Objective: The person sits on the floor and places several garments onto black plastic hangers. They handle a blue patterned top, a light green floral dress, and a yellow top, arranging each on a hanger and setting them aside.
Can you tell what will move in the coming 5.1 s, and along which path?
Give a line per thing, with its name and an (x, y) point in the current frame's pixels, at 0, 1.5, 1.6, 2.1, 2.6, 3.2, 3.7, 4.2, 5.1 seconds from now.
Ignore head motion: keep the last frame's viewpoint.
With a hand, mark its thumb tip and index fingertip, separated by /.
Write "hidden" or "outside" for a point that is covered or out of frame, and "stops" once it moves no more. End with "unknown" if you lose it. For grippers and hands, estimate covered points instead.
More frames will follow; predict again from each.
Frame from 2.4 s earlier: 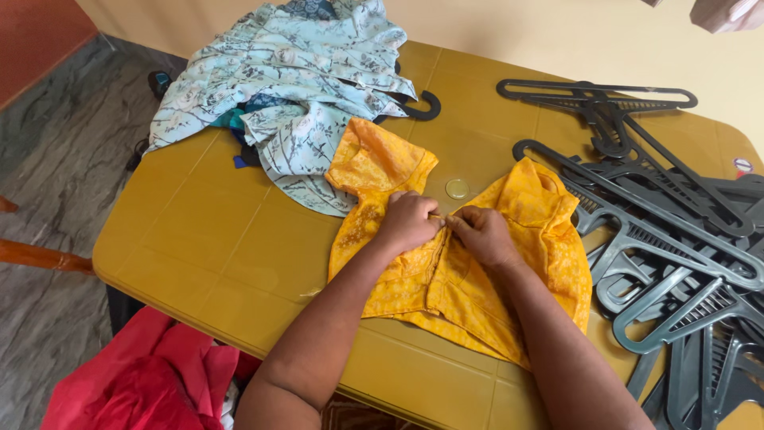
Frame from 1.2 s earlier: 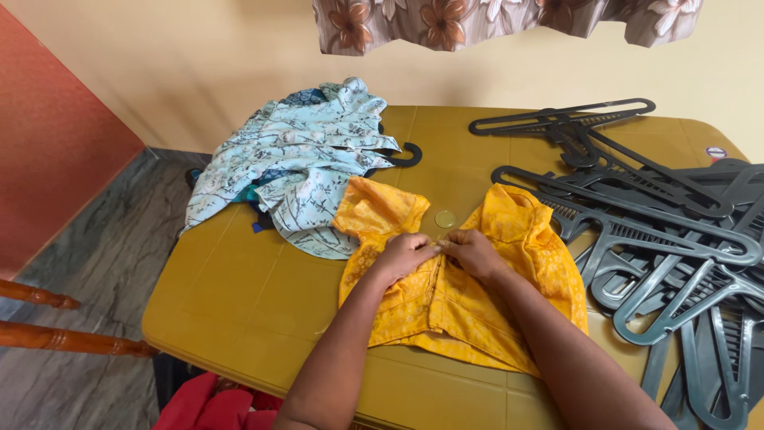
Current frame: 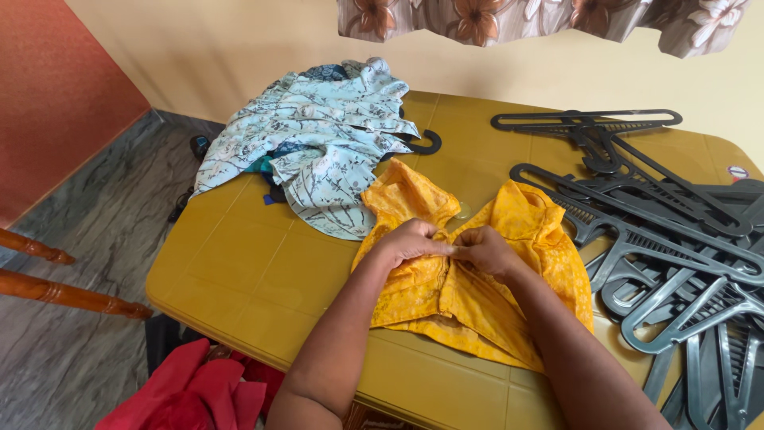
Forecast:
left hand: (447, 245)/(438, 236) (448, 236)/(454, 228) (446, 236)/(453, 228) (454, 251)/(446, 213) (447, 232)/(452, 208) (453, 232)/(451, 217) (449, 231)/(450, 213) (452, 230)/(450, 206) (454, 226)/(452, 199)
right hand: (448, 251)/(455, 259) (463, 232)/(462, 234) (473, 226)/(470, 228) (469, 221)/(466, 225) (449, 236)/(468, 243) (465, 230)/(473, 224) (454, 238)/(461, 235) (459, 230)/(458, 234) (465, 224)/(462, 227)

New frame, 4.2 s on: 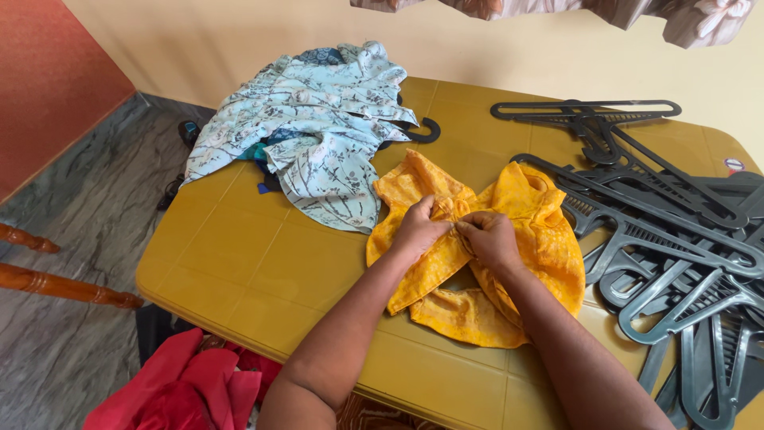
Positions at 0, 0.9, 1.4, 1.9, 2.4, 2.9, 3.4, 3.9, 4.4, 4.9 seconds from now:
left hand: (450, 222)/(448, 197) (452, 219)/(451, 191) (452, 219)/(452, 194) (454, 219)/(452, 194) (447, 214)/(446, 192) (445, 203)/(425, 193) (460, 219)/(447, 238) (455, 224)/(444, 231) (458, 229)/(446, 235) (448, 218)/(436, 225)
right hand: (457, 222)/(456, 226) (464, 216)/(460, 219) (458, 216)/(457, 224) (468, 211)/(464, 214) (471, 203)/(480, 215) (457, 229)/(466, 236) (469, 220)/(460, 222) (463, 221)/(461, 226) (483, 212)/(480, 214) (477, 203)/(482, 220)

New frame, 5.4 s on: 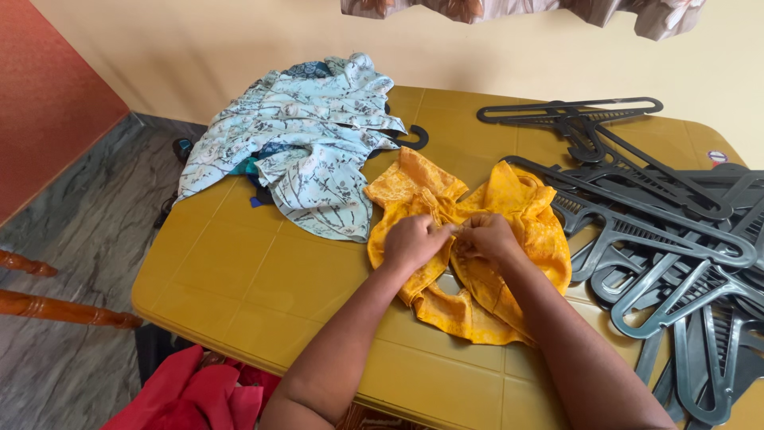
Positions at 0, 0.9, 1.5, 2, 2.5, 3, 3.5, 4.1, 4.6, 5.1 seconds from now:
yellow blouse: (467, 253) (470, 250) (472, 253) (462, 288) (479, 313) (453, 188) (457, 299) (459, 273) stops
left hand: (449, 229)/(426, 241) (456, 234)/(442, 241) (411, 294)/(394, 256) (320, 287)/(330, 286) (283, 160)/(303, 160) (303, 138)/(308, 144) (356, 359)/(345, 343) (448, 244)/(428, 214) (432, 220)/(435, 200) (428, 231)/(427, 227)
right hand: (454, 227)/(462, 235) (475, 203)/(474, 215) (546, 352)/(546, 320) (615, 328)/(601, 320) (687, 227)/(685, 227) (654, 205)/(622, 193) (552, 386)/(542, 379) (467, 215)/(476, 214) (460, 223)/(464, 214) (452, 227)/(455, 216)

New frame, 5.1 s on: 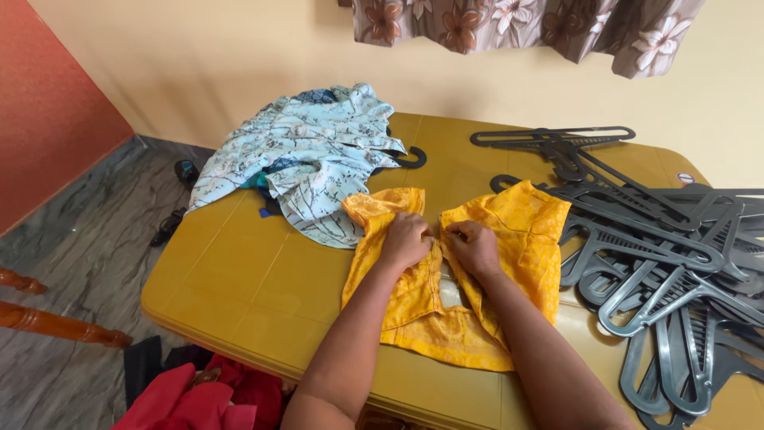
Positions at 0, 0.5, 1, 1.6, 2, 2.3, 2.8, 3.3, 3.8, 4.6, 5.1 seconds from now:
left hand: (426, 240)/(425, 236) (435, 241)/(428, 239) (426, 235)/(432, 227) (427, 233)/(428, 226) (427, 234)/(429, 228) (428, 231)/(427, 223) stops
right hand: (449, 236)/(452, 226) (449, 236)/(451, 227) (447, 237)/(449, 229) (438, 240)/(437, 234) (439, 244)/(437, 241) (440, 247)/(441, 245) (444, 241)/(443, 235) (458, 240)/(447, 229) (456, 234)/(456, 234) (458, 231)/(454, 229) (442, 235)/(444, 231)

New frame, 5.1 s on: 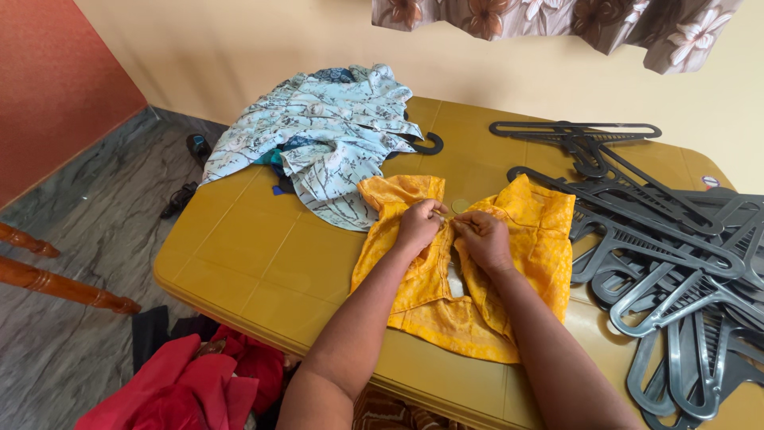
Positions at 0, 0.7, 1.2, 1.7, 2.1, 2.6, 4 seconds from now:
right hand: (457, 225)/(458, 220) (457, 231)/(453, 223) (459, 235)/(456, 229) (460, 233)/(457, 228) (459, 241)/(451, 229) (458, 236)/(453, 229) (459, 229)/(466, 214)

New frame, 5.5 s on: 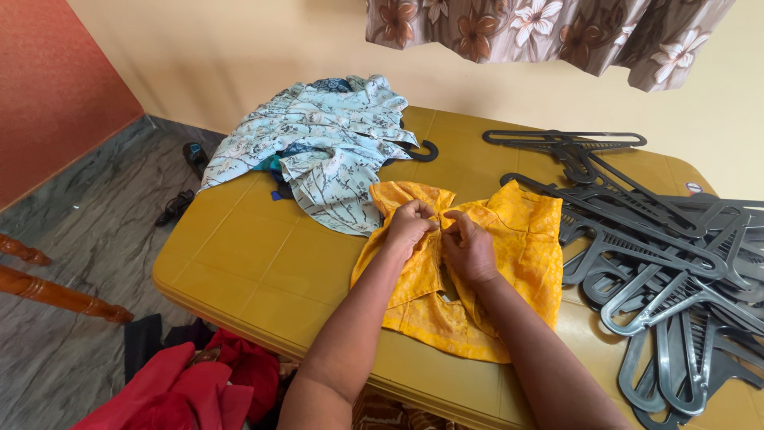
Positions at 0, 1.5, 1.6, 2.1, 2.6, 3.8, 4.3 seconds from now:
left hand: (435, 223)/(432, 213) (433, 224)/(427, 213) (434, 223)/(425, 214) (431, 217)/(430, 209) (432, 216)/(431, 211) (427, 258)/(435, 241) (432, 254)/(434, 238)
right hand: (445, 235)/(447, 215) (446, 245)/(447, 242) (445, 245)/(447, 242) (453, 240)/(456, 224) (457, 236)/(458, 235) (454, 242)/(456, 236) (443, 249)/(444, 242)

